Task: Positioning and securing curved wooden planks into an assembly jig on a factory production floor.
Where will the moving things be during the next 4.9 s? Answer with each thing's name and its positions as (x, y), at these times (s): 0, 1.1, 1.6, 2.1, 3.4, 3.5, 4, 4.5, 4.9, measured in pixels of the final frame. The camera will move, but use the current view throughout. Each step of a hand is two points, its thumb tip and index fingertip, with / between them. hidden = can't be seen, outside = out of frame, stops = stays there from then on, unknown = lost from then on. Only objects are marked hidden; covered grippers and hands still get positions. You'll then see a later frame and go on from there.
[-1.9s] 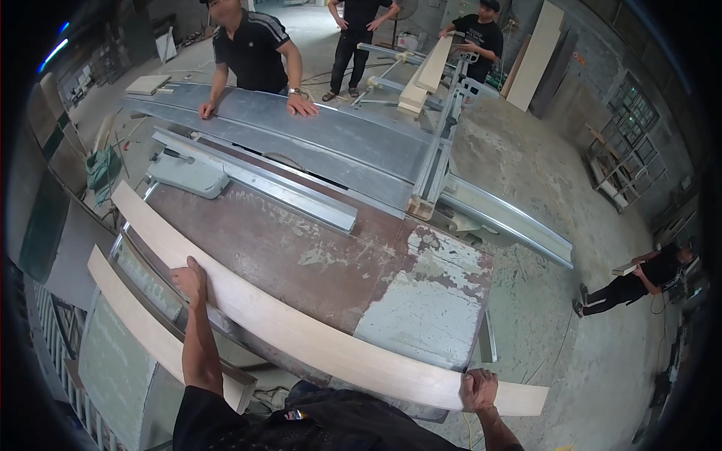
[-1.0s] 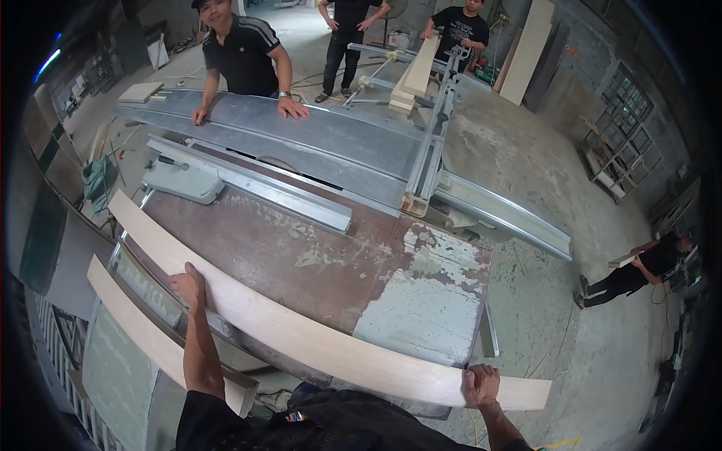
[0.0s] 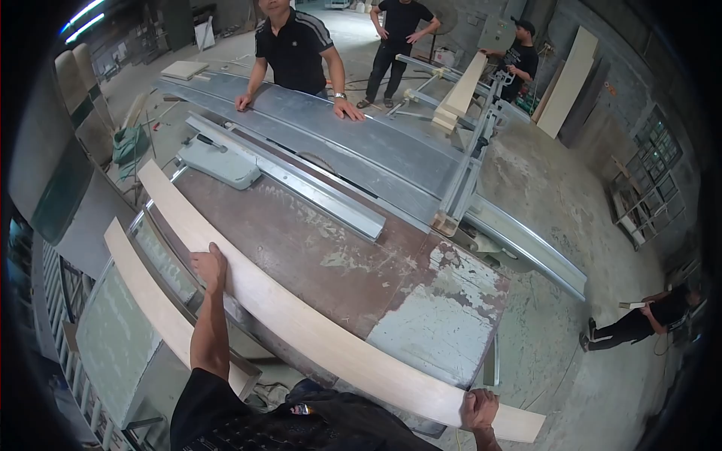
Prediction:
left hand: (211, 245)/(192, 255) (211, 247)/(198, 255) (268, 271)/(243, 254) (403, 359)/(374, 337) (541, 315)/(523, 318) (552, 300)/(537, 301) (554, 268)/(541, 275) (547, 164)/(535, 161) (524, 132)/(518, 133)
right hand: (470, 395)/(471, 397) (475, 390)/(477, 394) (456, 387)/(467, 375) (524, 427)/(530, 418) (573, 346)/(569, 349) (584, 313)/(581, 316) (587, 249)/(585, 252) (559, 197)/(559, 199) (530, 119)/(529, 121)

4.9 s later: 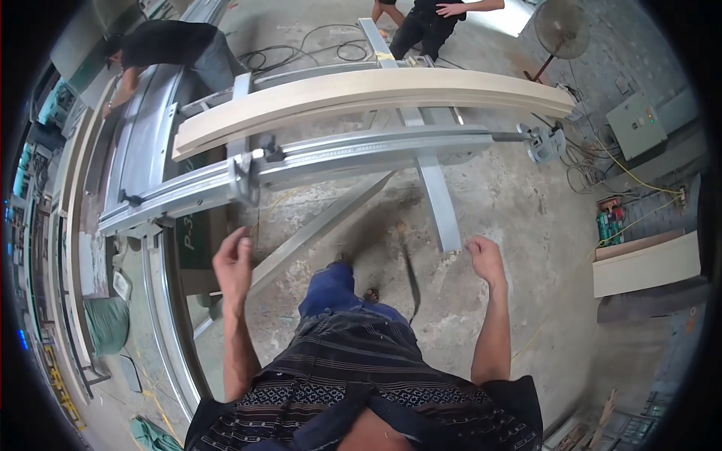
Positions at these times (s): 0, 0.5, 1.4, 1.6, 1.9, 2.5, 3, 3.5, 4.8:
long pale wooden plank: (367, 85) (367, 85) (428, 93) (413, 95) (363, 97) (320, 77) (324, 82) (336, 136) (336, 136)
left hand: (246, 238)/(246, 229) (264, 126)/(266, 131) (359, 123)/(346, 88) (354, 124)/(348, 86) (351, 102)/(347, 67) (257, 105)/(258, 80) (263, 104)/(255, 94) (246, 131)/(235, 119) (229, 181)/(222, 182)
right hand: (471, 244)/(469, 246) (453, 144)/(452, 145) (454, 98)/(455, 77) (471, 109)/(456, 81) (479, 103)/(460, 71) (388, 81)/(376, 57) (358, 70)/(353, 66) (350, 73)/(348, 71) (390, 92)/(392, 85)

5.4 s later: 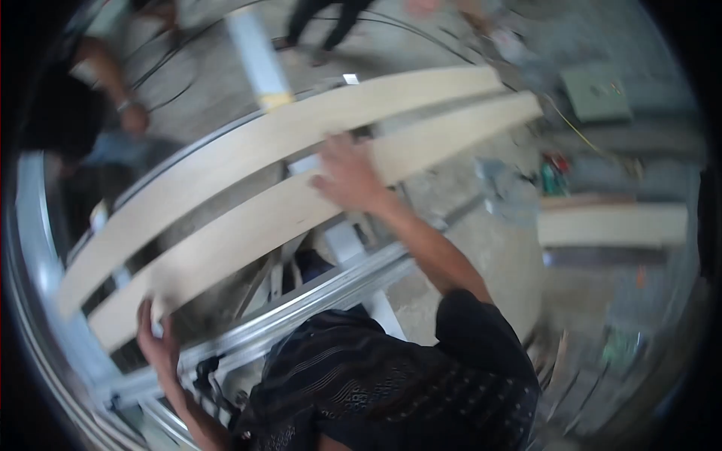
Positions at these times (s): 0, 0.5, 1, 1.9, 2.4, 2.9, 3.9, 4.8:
long pale wooden plank: (282, 212) (276, 196) (247, 163) (263, 124) stops
long pale wooden plank: hidden hidden (273, 215) (273, 215) (273, 215) (310, 194) (290, 215) (289, 204)
left hand: (169, 317)/(152, 300) (244, 260)/(213, 215) (190, 255)/(157, 199) (161, 296)/(143, 277) (217, 313)/(204, 296) (213, 291)/(198, 273) (231, 314)/(212, 285) (215, 274)/(219, 269)
right hand: (322, 186)/(325, 151) (412, 185)/(386, 131) (376, 164)/(344, 106) (320, 192)/(313, 163) (339, 246)/(338, 224) (380, 186)/(370, 185) (384, 194)/(371, 188) (398, 179)/(390, 172)

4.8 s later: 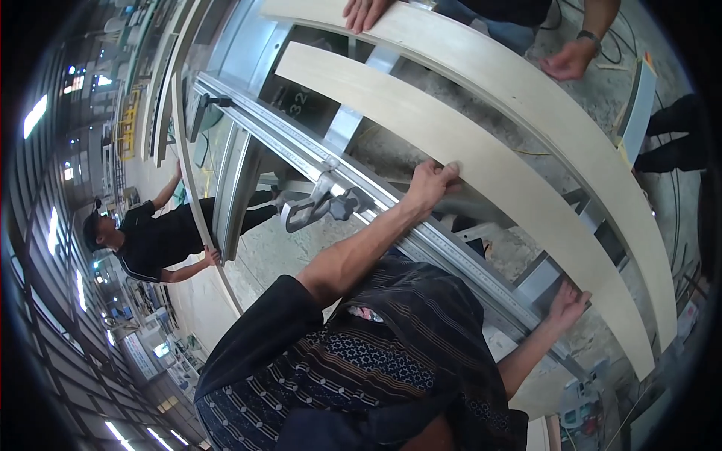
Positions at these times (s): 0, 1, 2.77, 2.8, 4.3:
long pale wooden plank: (513, 186) (542, 207) (543, 218) (543, 217) (469, 105)
left hand: (457, 163)/(458, 162) (461, 164)/(451, 172) (508, 155)/(505, 139) (509, 155)/(506, 138) (346, 189)/(333, 157)
right hand: (590, 292)/(591, 280) (588, 288)/(582, 268) (588, 291)/(584, 269) (589, 289)/(584, 268) (596, 245)/(592, 239)

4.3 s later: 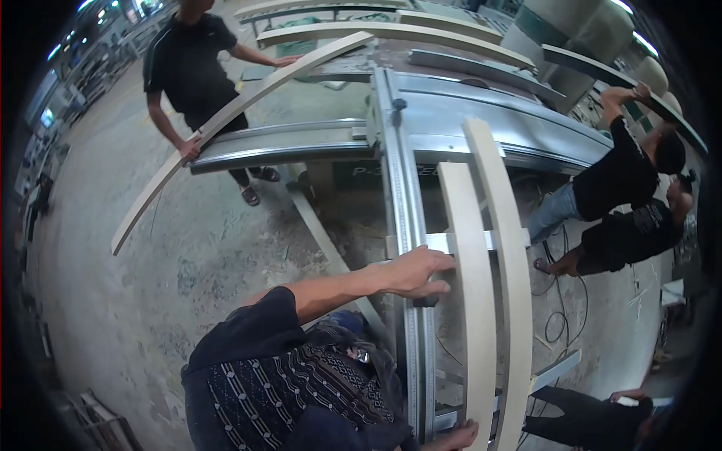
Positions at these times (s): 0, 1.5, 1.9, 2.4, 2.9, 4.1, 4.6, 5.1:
long pale wooden plank: (476, 299) hidden hidden (480, 363) stops
long pale wooden plank: (226, 115) (226, 115) (222, 126) (243, 108) (246, 107) (229, 170) (249, 182) (223, 218)
left hand: (441, 288)/(452, 265) (171, 206)/(170, 205) (172, 185)/(170, 189) (167, 175)/(167, 180) (182, 187)/(183, 196) (207, 197)/(203, 206) (215, 211)/(213, 210) (221, 222)/(227, 216)
right hand: (479, 421)/(476, 418) (269, 112)/(272, 120) (262, 114)/(258, 117) (250, 107)/(256, 108) (247, 102)/(256, 106) (283, 166)/(297, 158) (277, 213)/(305, 200) (221, 262)/(264, 238)

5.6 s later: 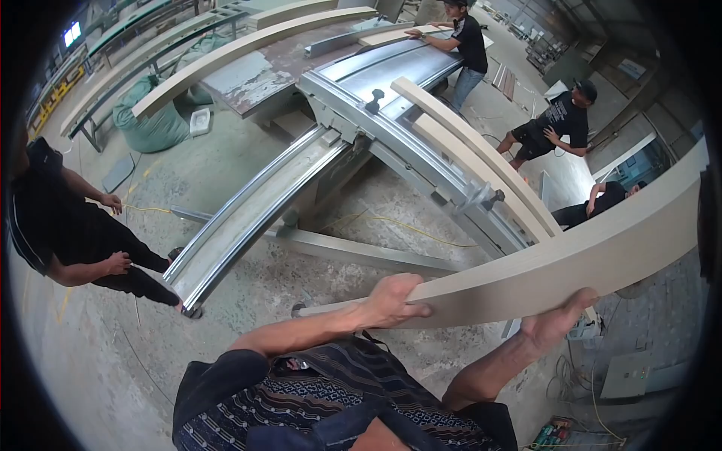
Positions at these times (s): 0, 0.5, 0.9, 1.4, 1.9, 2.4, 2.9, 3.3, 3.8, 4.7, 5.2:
long pale wooden plank: (530, 282) (525, 253) (510, 235) (483, 224) (493, 210) (527, 205) (530, 210) (516, 207) (505, 188) (511, 191) (518, 186)
left hand: (426, 311)/(417, 293) (490, 300)/(487, 288) (512, 248)/(500, 247) (485, 221)/(487, 239) (488, 197)/(493, 213) (512, 184)/(517, 198) (518, 190)/(520, 200) (517, 198)/(516, 208) (515, 193)/(510, 206) (516, 184)/(514, 201) (503, 183)/(500, 193)
right hand: (591, 298)/(587, 259) (480, 327)/(477, 309) (491, 344)/(479, 342) (508, 337)/(505, 347) (539, 305)/(541, 312) (574, 256)/(579, 268) (568, 242)/(572, 250) (559, 239)/(558, 245) (552, 225)/(555, 235) (548, 214)/(551, 222) (558, 213)/(558, 219)

